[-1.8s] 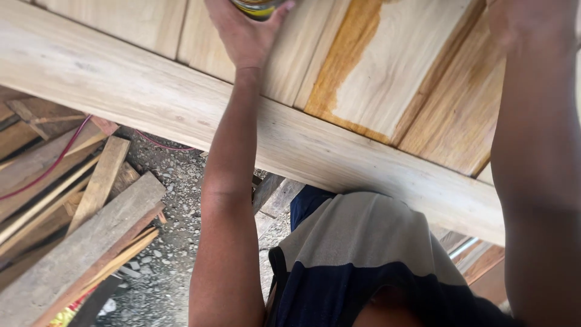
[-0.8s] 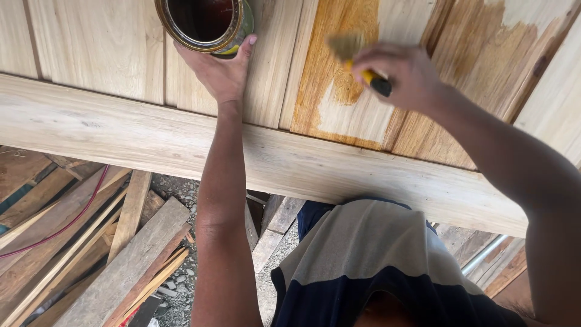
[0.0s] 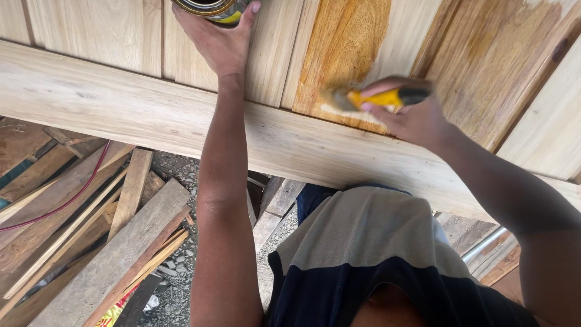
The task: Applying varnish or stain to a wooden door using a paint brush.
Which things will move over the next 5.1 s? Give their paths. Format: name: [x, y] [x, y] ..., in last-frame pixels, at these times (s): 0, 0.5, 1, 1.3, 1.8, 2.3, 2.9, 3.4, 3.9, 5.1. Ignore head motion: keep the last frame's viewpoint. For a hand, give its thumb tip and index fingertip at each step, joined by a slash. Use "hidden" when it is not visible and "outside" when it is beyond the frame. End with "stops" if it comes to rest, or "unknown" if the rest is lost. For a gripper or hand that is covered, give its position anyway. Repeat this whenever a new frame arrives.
open can of varnish: [212, 9] [218, 14] [214, 9] outside outside [387, 51] [382, 62] [370, 53] [284, 80] [274, 92]
yellow-handled paint brush: [372, 98] [373, 109] [393, 68] outside [403, 40] [475, 17] [436, 30] [489, 16] outside [380, 109]
left hand: [258, 9]/outside [257, 9]/outside [260, 12]/outside [254, 9]/outside outside [392, 91]/[350, 32] [393, 101]/[344, 49] [384, 92]/[332, 40] [321, 109]/[253, 77] [309, 119]/[248, 91]
right hand: [363, 105]/[363, 93] [377, 108]/[377, 99] [393, 57]/[390, 62] [372, 22]/[369, 16] [397, 47]/[396, 35] [463, 28]/[467, 10] [424, 41]/[436, 16] [470, 18]/[485, 4] outside [387, 106]/[381, 100]

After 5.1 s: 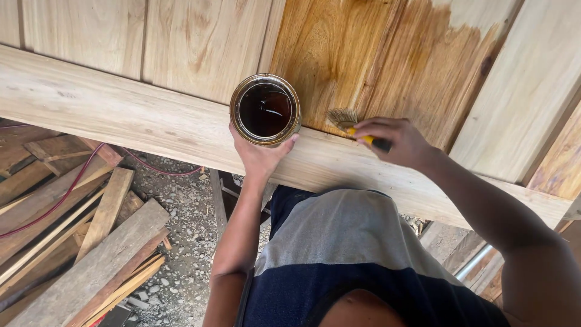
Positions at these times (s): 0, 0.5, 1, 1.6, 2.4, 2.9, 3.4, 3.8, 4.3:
open can of varnish: [265, 110] [267, 111] [264, 109] [276, 113] [392, 128] [409, 118] [326, 79] [206, 21] [197, 37]
yellow-handled paint brush: [360, 133] [374, 111] [361, 82] [371, 105] [427, 118] [516, 118] [520, 71] [400, 69] [359, 87]
left hand: [296, 136]/[241, 107] [298, 137]/[243, 109] [296, 137]/[240, 109] [304, 141]/[249, 107] [383, 158]/[366, 101] [399, 153]/[383, 91] [340, 115]/[298, 64] [247, 50]/[175, 24] [244, 55]/[174, 40]
right hand: [366, 131]/[360, 125] [369, 112]/[369, 104] [364, 91]/[361, 91] [376, 88]/[373, 85] [413, 126]/[422, 107] [503, 114]/[517, 111] [531, 71]/[532, 65] [402, 70]/[408, 60] [356, 77]/[360, 72]

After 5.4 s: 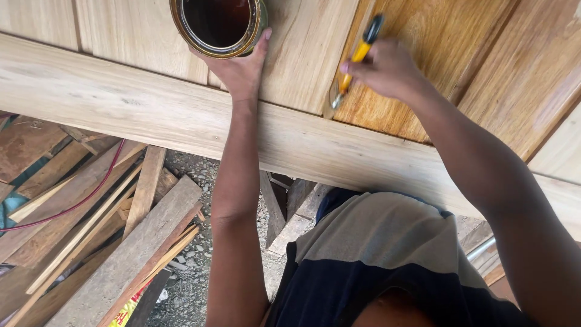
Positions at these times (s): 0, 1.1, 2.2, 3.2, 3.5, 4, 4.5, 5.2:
open can of varnish: [220, 22] [225, 33] [215, 26] [437, 38] [443, 24] outside outside [101, 3]
yellow-handled paint brush: [354, 64] [335, 30] [354, 74] [509, 11] outside outside outside [261, 83]
left hand: [270, 35]/[191, 25] [266, 39]/[183, 27] [260, 31]/[180, 16] [442, 76]/[396, 18] [443, 65]/[396, 9] [362, 36]/outside [170, 15]/[87, 19] [165, 22]/[97, 15]
right hand: [345, 66]/[355, 72] [318, 47]/[332, 43] [349, 69]/[352, 65] [486, 38]/outside outside outside [354, 7]/outside [266, 72]/[259, 63]

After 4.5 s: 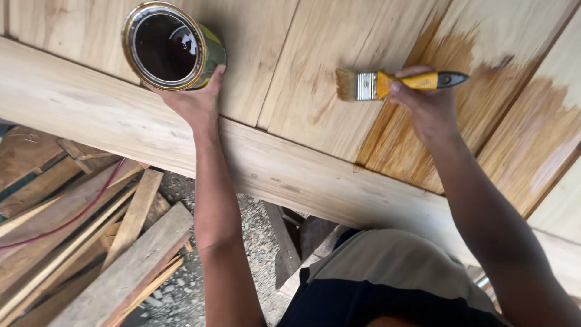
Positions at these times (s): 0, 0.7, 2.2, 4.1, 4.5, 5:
open can of varnish: [173, 48] [166, 50] [183, 73] [199, 54] [205, 43] [194, 45]
yellow-handled paint brush: [398, 84] [306, 139] [323, 123] [386, 61] [418, 63] [351, 80]
left hand: [225, 67]/[148, 61] [221, 73]/[157, 58] [233, 76]/[153, 70] [249, 83]/[167, 49] [246, 81]/[176, 46] [240, 81]/[183, 44]
right hand: [394, 89]/[397, 80] [312, 130]/[308, 122] [320, 126]/[318, 119] [408, 55]/[412, 52] [406, 65]/[410, 66] [351, 84]/[349, 86]

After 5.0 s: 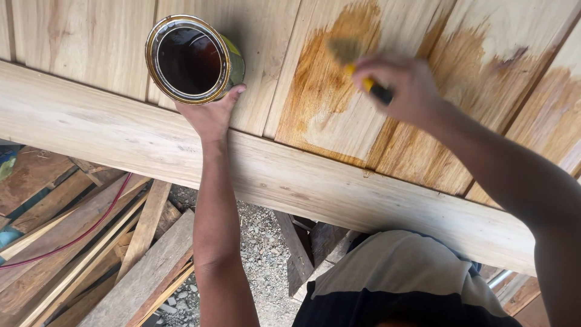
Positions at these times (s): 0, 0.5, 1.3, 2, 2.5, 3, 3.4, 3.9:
open can of varnish: [195, 60] [197, 61] [197, 58] [203, 68] [208, 62] [206, 60] [200, 59] [345, 88]
yellow-handled paint brush: [360, 72] [338, 58] [354, 160] [342, 114] [392, 148] [388, 152] [407, 114] [441, 65]
left hand: [245, 89]/[184, 60] [243, 96]/[177, 63] [246, 86]/[167, 64] [255, 88]/[175, 64] [257, 84]/[179, 60] [255, 88]/[185, 65] [248, 80]/[176, 62] [371, 118]/[303, 83]
right hand: [359, 76]/[358, 78] [330, 61]/[331, 50] [356, 157]/[351, 153] [337, 117]/[337, 110] [385, 152]/[386, 143] [385, 165]/[383, 156] [405, 113]/[406, 113] [457, 57]/[461, 42]

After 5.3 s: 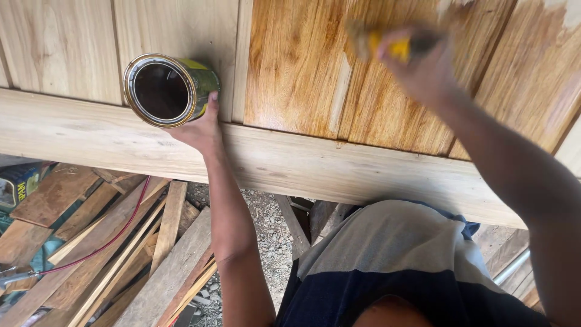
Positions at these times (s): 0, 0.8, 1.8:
open can of varnish: [171, 90] [166, 90] [190, 110]
yellow-handled paint brush: [392, 44] [365, 89] [360, 106]
left hand: [215, 93]/[154, 99] [215, 93]/[165, 95] [236, 120]/[180, 118]
right hand: [381, 48]/[383, 47] [363, 96]/[372, 80] [357, 109]/[360, 102]

